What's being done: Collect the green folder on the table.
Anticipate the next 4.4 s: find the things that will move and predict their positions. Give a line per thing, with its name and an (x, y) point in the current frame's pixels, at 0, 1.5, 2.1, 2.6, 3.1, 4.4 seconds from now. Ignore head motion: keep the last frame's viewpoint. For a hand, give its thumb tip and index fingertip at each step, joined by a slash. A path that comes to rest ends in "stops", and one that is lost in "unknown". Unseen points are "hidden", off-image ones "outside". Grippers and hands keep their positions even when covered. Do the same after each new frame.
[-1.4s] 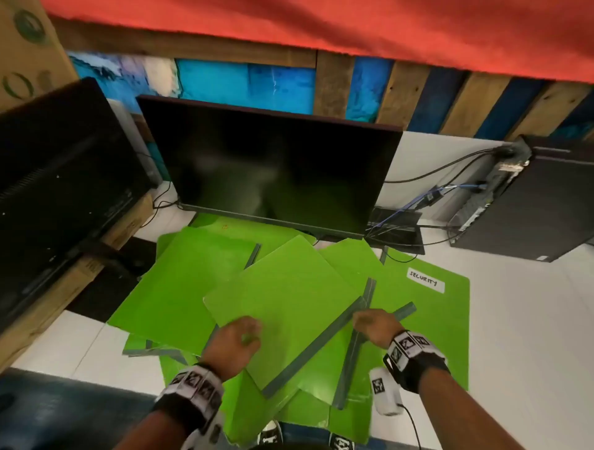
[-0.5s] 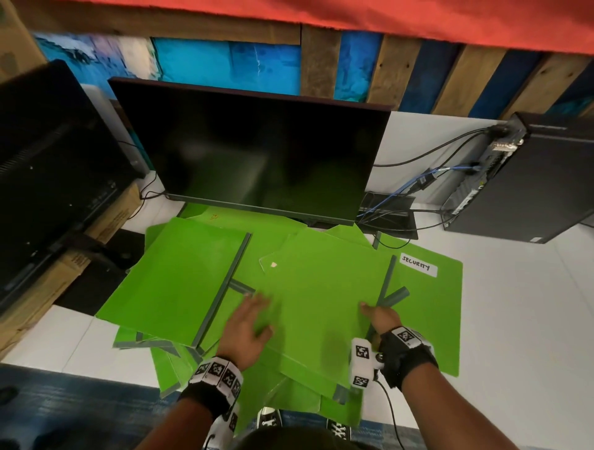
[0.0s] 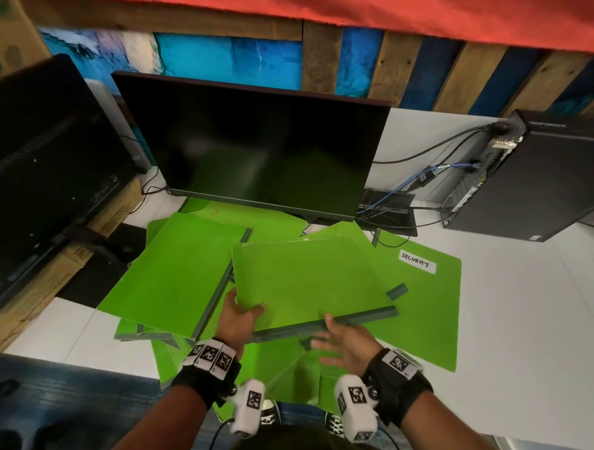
light green folder with grey spine: (311, 283) (237, 306) (247, 307) (271, 295) (274, 299) (219, 310)
plain green folder with grey spine: (353, 239) (363, 304) (374, 298) (431, 313) (437, 308) hidden
green folder labelled SECURITY: (422, 302) (422, 302) (422, 302) (436, 249) (435, 238) hidden
left hand: (263, 306)/(246, 287) (200, 301)/(186, 308) (209, 301)/(195, 307) (239, 286)/(225, 290) (239, 286)/(223, 286) (183, 306)/(171, 293)
right hand: (322, 318)/(319, 326) (377, 305)/(394, 306) (362, 288)/(374, 258) (440, 306)/(484, 327) (468, 301)/(476, 306) (275, 260)/(278, 255)

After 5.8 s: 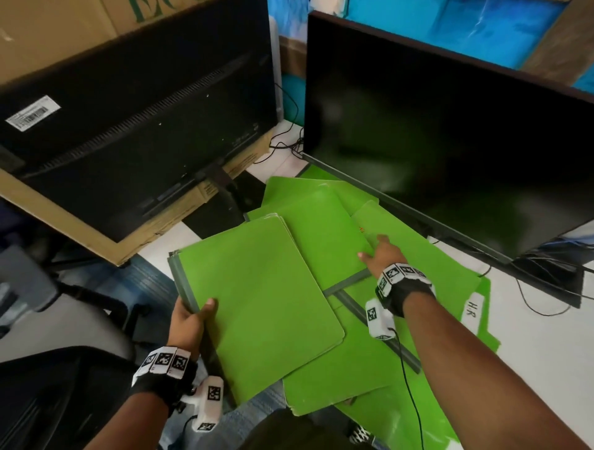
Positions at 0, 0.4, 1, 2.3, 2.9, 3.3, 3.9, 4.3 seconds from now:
light green folder with grey spine: (258, 304) (269, 293) (256, 304) hidden hidden hidden hidden hidden
bright green folder with grey spine: (320, 237) (398, 275) (382, 284) (312, 307) (251, 321) (245, 326) (237, 325) (235, 319)
light green folder with grey spine: hidden (312, 211) (312, 211) (312, 211) (322, 248) (320, 255) (330, 235) (351, 249)
left hand: (214, 301)/(206, 290) (229, 289)/(221, 282) (213, 300)/(204, 290) (267, 300)/(272, 296) (196, 328)/(187, 316) (188, 338)/(179, 326) (176, 333)/(168, 322) (174, 325)/(167, 315)
right hand: (359, 254)/(379, 239) (438, 327)/(457, 308) (419, 259)/(443, 245) (382, 298)/(397, 278) (352, 262)/(370, 246) (360, 266)/(375, 251) (364, 242)/(373, 241) (381, 266)/(406, 249)

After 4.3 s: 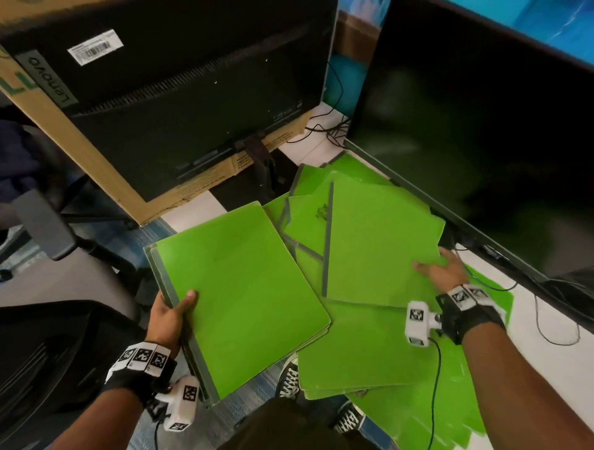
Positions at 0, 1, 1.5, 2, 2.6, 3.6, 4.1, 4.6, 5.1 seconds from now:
bright green folder with grey spine: (241, 297) (246, 289) (228, 292) hidden hidden hidden hidden hidden hidden
light green folder with grey spine: (381, 244) (379, 255) (330, 237) (253, 298) (247, 293) (273, 283) (294, 314) (271, 309) (263, 288)
light green folder with grey spine: hidden hidden hidden (350, 247) (365, 260) (458, 297) (406, 201) (353, 215) (363, 296)
left hand: (194, 293)/(187, 282) (201, 284)/(195, 273) (204, 277)/(197, 264) (206, 286)/(197, 276) (201, 280)/(195, 273) (231, 268)/(226, 258) (253, 267)/(245, 254) (257, 279)/(246, 266) (258, 276)/(248, 263)
right hand: (411, 266)/(437, 252) (431, 239)/(443, 229) (384, 251)/(387, 240) (323, 275)/(327, 259) (408, 262)/(413, 265) (505, 301)/(535, 308) (480, 174)/(490, 145) (417, 209)/(421, 184) (415, 288)/(428, 281)

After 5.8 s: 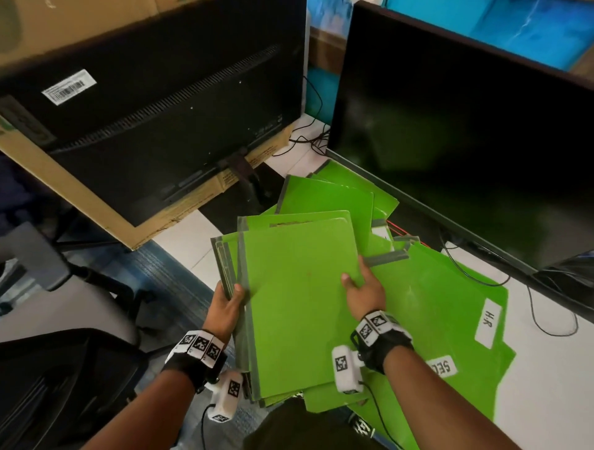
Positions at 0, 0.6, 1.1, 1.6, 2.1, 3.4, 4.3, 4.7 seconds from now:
light green folder with grey spine: (302, 304) (294, 319) (288, 320) (286, 320) (294, 321) (242, 270) hidden hidden
green folder labelled SECURITY: (404, 311) (386, 320) (406, 329) (414, 319) (523, 224) (314, 310) (299, 321) (296, 321)
green folder labelled HR: (455, 311) (455, 311) (491, 291) (563, 285) outside hidden hidden hidden
left hand: (239, 281)/(241, 282) (251, 287)/(235, 278) (240, 290)/(231, 279) (240, 293)/(229, 284) (249, 292)/(237, 281) (246, 317)/(235, 289) (253, 312)/(237, 294) (256, 308)/(236, 292)
right hand: (346, 274)/(362, 254) (405, 303)/(430, 296) (456, 287)/(462, 274) (441, 274)/(459, 254) (531, 185)/(561, 98) (322, 232)/(332, 217) (298, 247)/(296, 227) (476, 324)/(530, 336)

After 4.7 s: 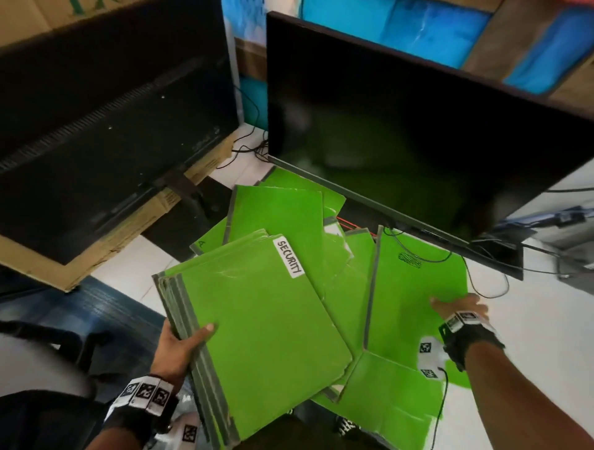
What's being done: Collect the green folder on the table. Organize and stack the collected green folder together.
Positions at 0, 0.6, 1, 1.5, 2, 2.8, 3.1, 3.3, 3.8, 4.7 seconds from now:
green folder labelled SECURITY: (260, 332) (230, 332) (208, 339) (210, 340) (210, 343) (200, 346) (195, 345) (198, 339) (265, 321) hidden
green folder with black logo: (418, 297) (393, 294) (354, 295) (274, 245) (261, 244) (362, 302) (382, 311) (381, 329) (363, 343) (484, 378)
bright green folder with grey spine: (283, 221) (283, 221) (283, 221) (229, 205) (280, 215) (370, 233) (388, 239) (380, 242) hidden hidden
left hand: (217, 327)/(195, 315) (180, 333)/(166, 322) (159, 342)/(146, 327) (159, 348)/(141, 333) (153, 344)/(141, 329) (150, 350)/(134, 341) (138, 349)/(122, 345) (143, 339)/(128, 332) (274, 298)/(259, 279) (423, 311)/(411, 292)
right hand: (428, 301)/(473, 302) (426, 303)/(440, 315) (390, 287)/(402, 286) (318, 238)/(329, 240) (304, 235)/(325, 236) (392, 284)/(416, 291) (419, 291)/(444, 284) (414, 290)/(431, 273) (389, 280)/(402, 258) (508, 351)/(493, 351)

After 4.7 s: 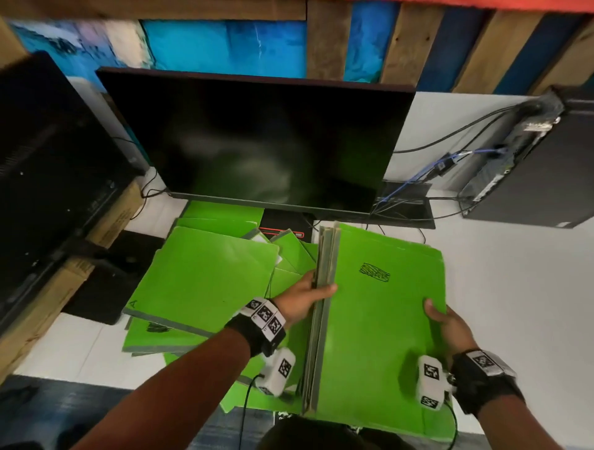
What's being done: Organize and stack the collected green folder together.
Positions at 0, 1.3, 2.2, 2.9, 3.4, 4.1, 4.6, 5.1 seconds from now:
green folder marked A: (206, 281) (178, 268) (382, 321) (373, 325) (376, 322) (372, 325) (372, 323) (390, 336)
green folder labelled IT: hidden (265, 324) (265, 324) (250, 322) (223, 301) (258, 301) (233, 278) (338, 267)
green folder labelled IT: (260, 238) (260, 238) (260, 238) (260, 238) (260, 238) (260, 238) (295, 265) (372, 258)
left hand: (338, 288)/(331, 274) (139, 291)/(105, 268) (335, 296)/(326, 271) (216, 328)/(194, 348) (177, 268)/(156, 249) (232, 267)/(225, 246) (203, 234)/(201, 223) (286, 233)/(287, 219)
right hand: (419, 296)/(418, 300) (413, 302)/(420, 318) (419, 296)/(415, 317) (409, 300)/(422, 319) (409, 299)/(418, 317) stops

